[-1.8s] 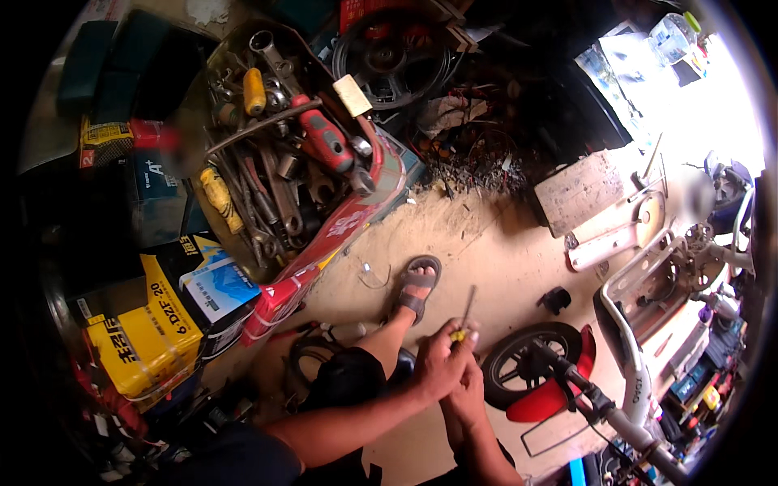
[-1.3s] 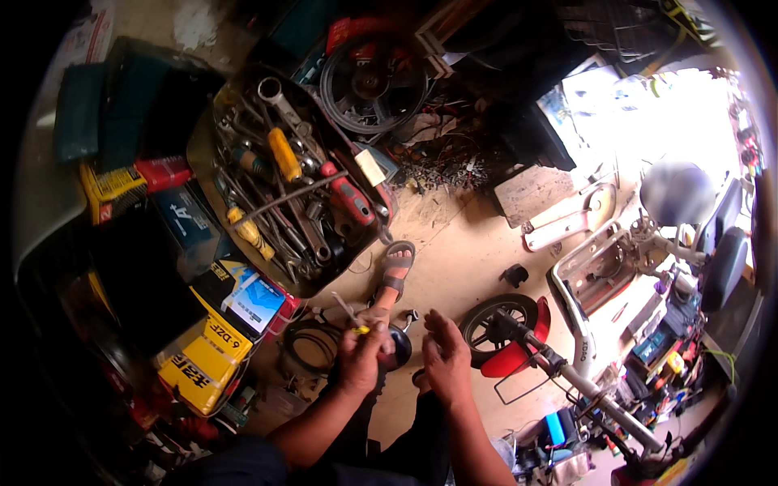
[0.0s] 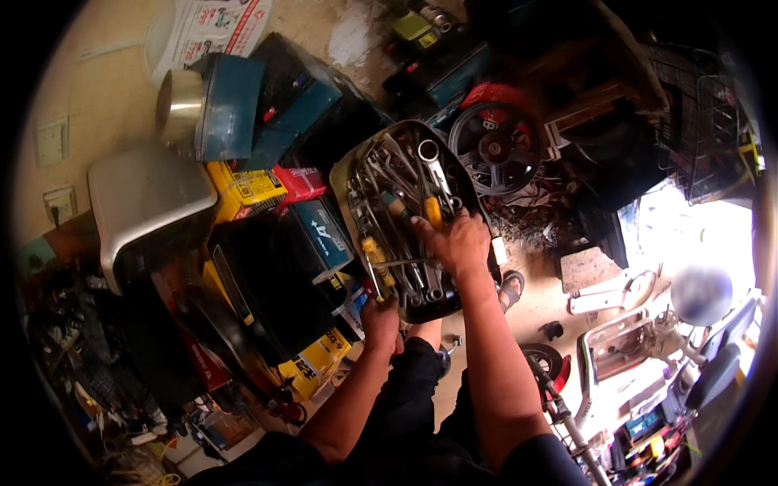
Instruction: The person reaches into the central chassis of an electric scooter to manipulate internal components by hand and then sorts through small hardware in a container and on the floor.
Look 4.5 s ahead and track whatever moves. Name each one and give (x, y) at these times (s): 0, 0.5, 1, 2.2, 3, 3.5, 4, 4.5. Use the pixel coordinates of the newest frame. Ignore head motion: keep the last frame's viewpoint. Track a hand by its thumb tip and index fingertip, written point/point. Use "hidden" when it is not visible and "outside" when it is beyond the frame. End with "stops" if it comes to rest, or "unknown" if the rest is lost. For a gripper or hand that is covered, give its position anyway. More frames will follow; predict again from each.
small yellow-collared screwdriver: (377, 292) (368, 275) (391, 218) (454, 265) (456, 217) (426, 227) (456, 197) (446, 211)
tool with orange-yellow handle: (433, 211) (433, 211) (433, 211) (433, 211) (397, 238) (391, 239) (366, 227) (366, 227)
large silver ring wrench: (434, 166) (434, 166) (434, 166) hidden (428, 210) (423, 200) (418, 189) (417, 192)
left hand: (393, 293)/(394, 296) (394, 267)/(399, 254) (423, 218)/(434, 216) (406, 200)/(444, 181) (394, 201)/(402, 190) (384, 205)/(391, 194) (391, 210)/(419, 180) (401, 228)/(411, 186)
right hand: (416, 219)/(463, 215) (419, 221)/(459, 216) (459, 266)/(453, 234) (452, 286)/(471, 250) (449, 239)/(468, 221) (426, 249)/(441, 232) (453, 218)/(463, 216) (443, 227)/(454, 220)

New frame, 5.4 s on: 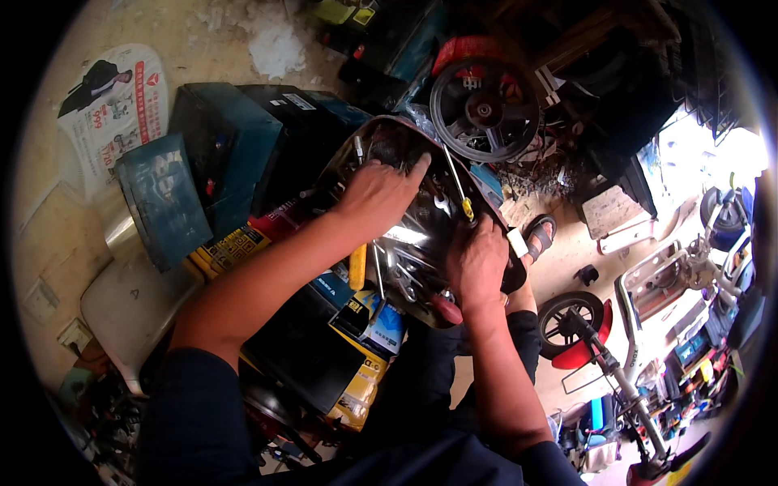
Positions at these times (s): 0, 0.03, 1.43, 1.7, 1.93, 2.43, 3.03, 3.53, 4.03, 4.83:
small yellow-collared screwdriver: (466, 204) (464, 203) (445, 212) (432, 234) (433, 227) (440, 215) (424, 216) (422, 219) (419, 222) hidden
tool with brownish-orange handle: hidden hidden (425, 200) (413, 223) (414, 216) (419, 220) hidden hidden hidden hidden
left hand: (410, 190)/(414, 159) (410, 187)/(413, 157) (407, 180)/(412, 170) (390, 206)/(401, 198) (393, 201)/(406, 198) (394, 229)/(407, 224) (390, 235)/(397, 230) (476, 196)/(464, 181) (424, 176)/(417, 155) (443, 226)/(427, 208)
right hand: (465, 226)/(477, 220) (464, 225)/(477, 220) (436, 234)/(455, 237) (429, 252)/(447, 250) (427, 247)/(446, 243) (429, 236)/(440, 225) (416, 240)/(424, 221) (413, 257)/(417, 224) (405, 240)/(419, 222) (449, 249)/(448, 238)

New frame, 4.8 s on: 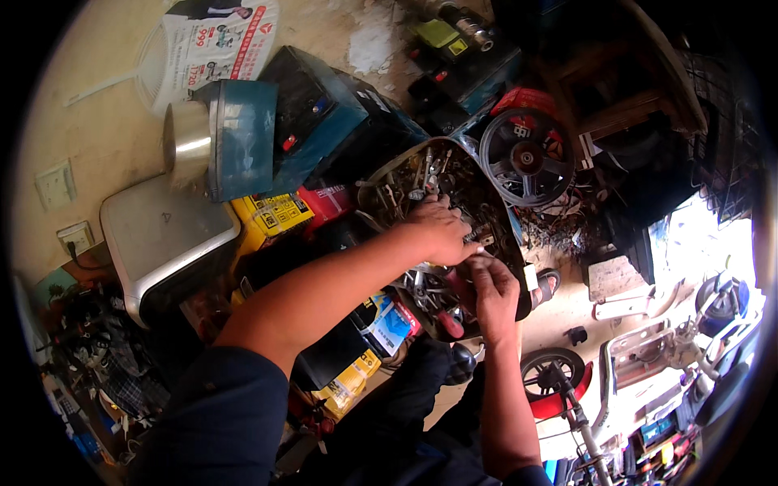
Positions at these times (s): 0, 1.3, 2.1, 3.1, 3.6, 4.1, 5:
left hand: (470, 248)/(458, 230) (469, 245)/(482, 224) (460, 252)/(469, 228) (463, 197)/(461, 190) (452, 162)/(449, 154) (455, 153)/(453, 152) (455, 167)/(455, 153)
right hand: (473, 268)/(473, 259) (463, 173)/(465, 176) (480, 204)/(476, 190) (454, 222)/(454, 212) (428, 238)/(432, 219) (426, 234)/(433, 216) (430, 235)/(439, 216)

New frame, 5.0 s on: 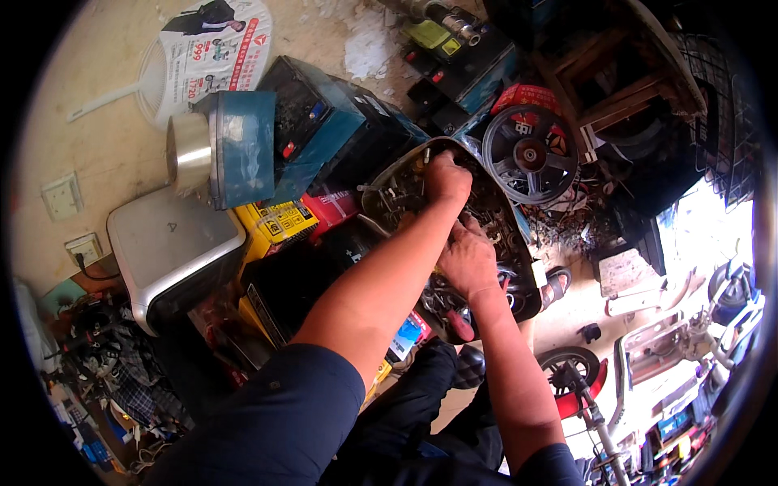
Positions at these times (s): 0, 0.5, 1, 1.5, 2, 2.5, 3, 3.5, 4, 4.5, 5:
left hand: (459, 167)/(458, 154) (460, 170)/(461, 159) (462, 162)/(468, 154) (446, 158)/(449, 161) (462, 169)/(456, 165) (450, 194)/(462, 192) (451, 179)/(466, 175) (438, 195)/(464, 198) (463, 182)/(469, 180) (437, 195)/(457, 194) (442, 172)/(460, 172)

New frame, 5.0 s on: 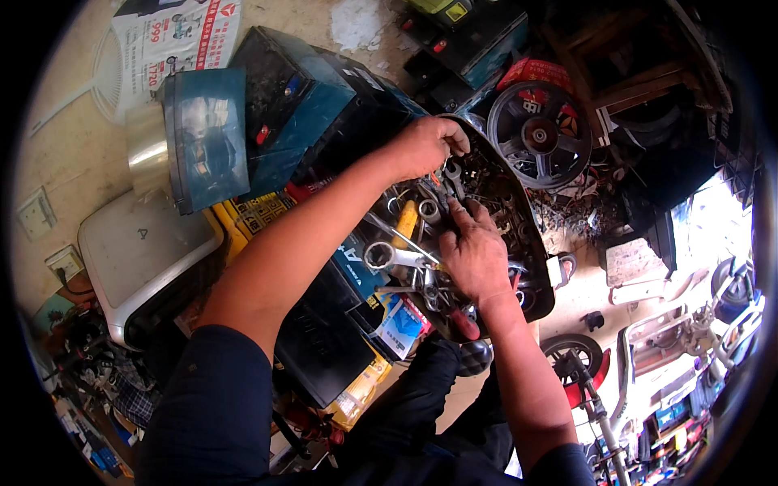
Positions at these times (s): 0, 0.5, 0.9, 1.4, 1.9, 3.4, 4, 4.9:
left hand: (445, 153)/(465, 153) (453, 159)/(460, 151) (451, 215)/(476, 207) (465, 177)/(474, 164) (458, 216)/(480, 204) (456, 170)/(457, 167) (429, 157)/(452, 159) (459, 156)/(461, 151)

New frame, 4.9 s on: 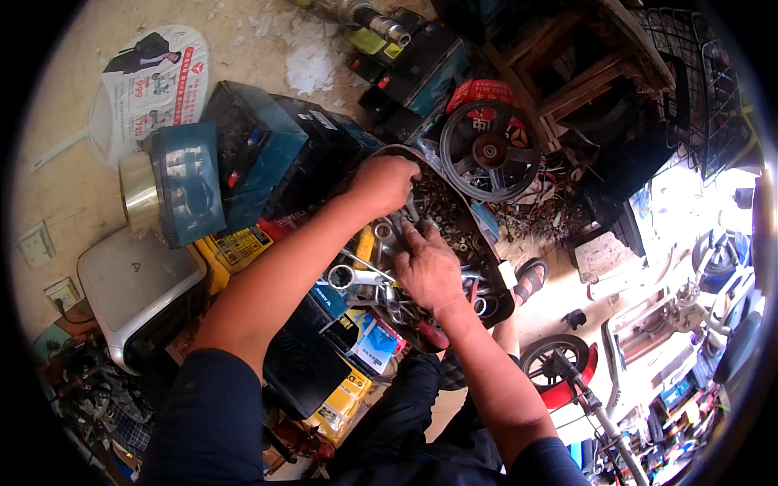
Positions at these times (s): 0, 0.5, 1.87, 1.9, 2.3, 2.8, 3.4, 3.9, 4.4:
left hand: (411, 181)/(413, 176) (411, 187)/(409, 180) (417, 189)/(412, 186) (417, 189)/(411, 185) (415, 179)/(417, 174) (425, 193)/(436, 190) (423, 190)/(428, 179) (428, 189)/(430, 176) (430, 191)/(430, 178)

